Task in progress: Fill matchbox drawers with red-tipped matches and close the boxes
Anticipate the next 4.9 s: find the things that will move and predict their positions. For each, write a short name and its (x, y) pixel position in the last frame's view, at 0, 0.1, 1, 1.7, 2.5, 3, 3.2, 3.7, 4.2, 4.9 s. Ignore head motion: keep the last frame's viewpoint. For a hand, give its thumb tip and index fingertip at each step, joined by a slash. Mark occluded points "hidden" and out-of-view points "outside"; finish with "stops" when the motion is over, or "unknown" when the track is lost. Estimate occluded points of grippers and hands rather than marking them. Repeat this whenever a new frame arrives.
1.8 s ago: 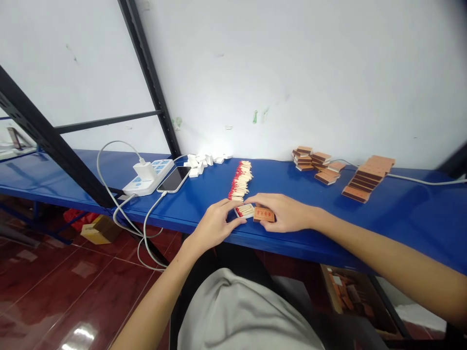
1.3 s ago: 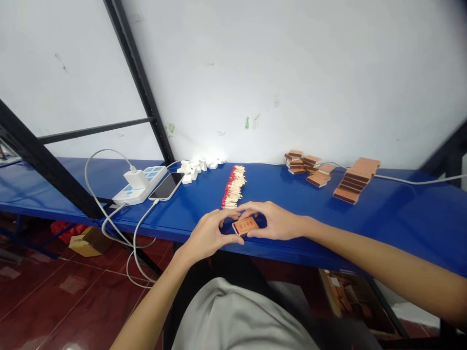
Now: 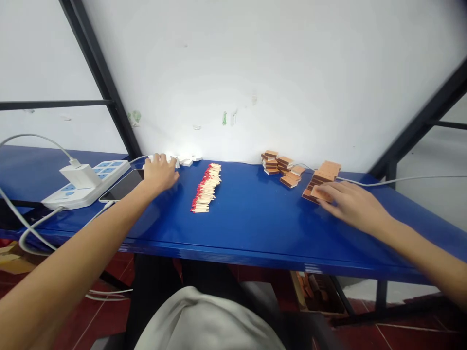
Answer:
white matchbox drawer: hidden hidden (159, 175) (213, 249) (210, 239) (210, 239) (210, 239) (211, 239) (202, 237) (199, 224)
orange matchbox sleeve: (290, 180) (290, 180) (289, 178) (276, 188) (258, 202) stops
left hand: (178, 173)/(173, 163) (180, 171)/(177, 163) (164, 169)/(168, 168) (207, 245)/(220, 240) (194, 249)/(201, 232) (184, 253)/(196, 244) (179, 259)/(192, 255) (194, 257)/(207, 235) (193, 247)/(199, 237) (192, 233)/(193, 216)
right hand: (321, 200)/(317, 194) (317, 199)/(313, 193) (284, 191)/(281, 184) (243, 214)/(241, 218) (213, 215)/(202, 215) (214, 214)/(205, 217) (214, 216)/(205, 217) (215, 214)/(201, 217) (208, 215)/(200, 217) (210, 217)/(204, 220)

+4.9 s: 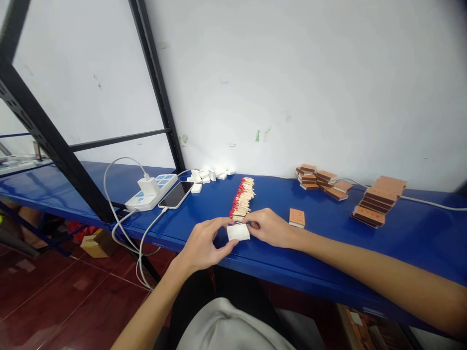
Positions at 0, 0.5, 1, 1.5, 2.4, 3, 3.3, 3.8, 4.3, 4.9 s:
white matchbox drawer: (238, 232) (239, 243) stops
left hand: (233, 241)/(233, 224) (232, 237)/(231, 233) (220, 226)/(229, 222) (220, 226)/(228, 219) (221, 226)/(232, 221) (222, 226)/(231, 218) (223, 226)/(232, 217) (221, 228)/(232, 218) (221, 231)/(232, 220) (222, 231)/(234, 221)
right hand: (248, 227)/(242, 229) (245, 228)/(243, 231) (246, 225)/(241, 225) (244, 226)/(238, 227) (246, 225)/(238, 227) (246, 226)/(238, 226) (249, 224)/(236, 220) (247, 225)/(237, 220) (247, 225)/(238, 222) (248, 225)/(239, 225)

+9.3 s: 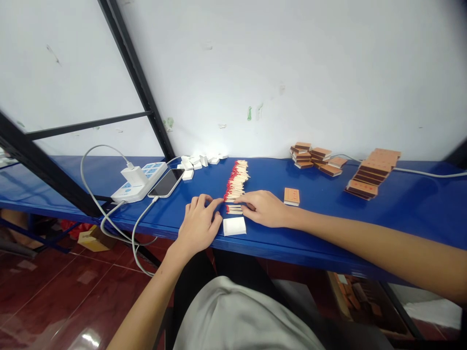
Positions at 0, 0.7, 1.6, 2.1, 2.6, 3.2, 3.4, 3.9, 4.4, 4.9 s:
left hand: (217, 211)/(223, 201) (218, 212)/(223, 201) (219, 214)/(229, 205) (219, 213)/(229, 206) (220, 214)/(230, 209) (225, 211)/(230, 210) (226, 212)/(230, 210) (228, 211)/(230, 210) (229, 211)/(228, 212) (228, 212)/(227, 213)
right hand: (243, 207)/(233, 204) (243, 208)/(231, 202) (243, 208)/(233, 207) (234, 212)/(233, 210) stops

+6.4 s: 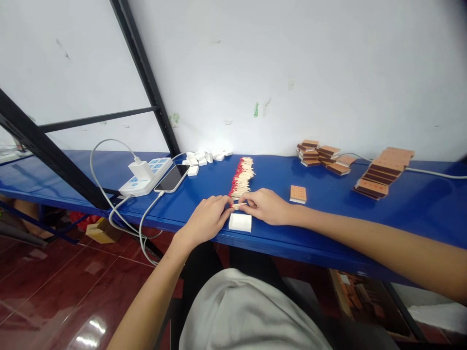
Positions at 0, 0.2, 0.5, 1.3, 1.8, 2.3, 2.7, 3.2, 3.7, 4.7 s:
small bunch of red-tipped matches: (238, 206) (239, 205) (239, 204) (241, 202) (240, 202) (242, 215) (242, 217) stops
left hand: (233, 207)/(232, 209) (235, 207)/(232, 208) (236, 207)/(231, 207) (229, 208)/(233, 205) (237, 207)/(231, 211) (240, 218)/(232, 227) (241, 225)/(244, 220) (242, 226)/(244, 222) (241, 225)/(242, 223) (224, 203)/(234, 200)
right hand: (240, 207)/(241, 208) (240, 206)/(242, 208) (241, 206)/(246, 208) (241, 204)/(246, 205) (241, 204)/(251, 210) (243, 219)/(254, 225) (243, 221)/(253, 226) (245, 222)/(252, 226) (247, 201)/(258, 210) (249, 202)/(238, 200)

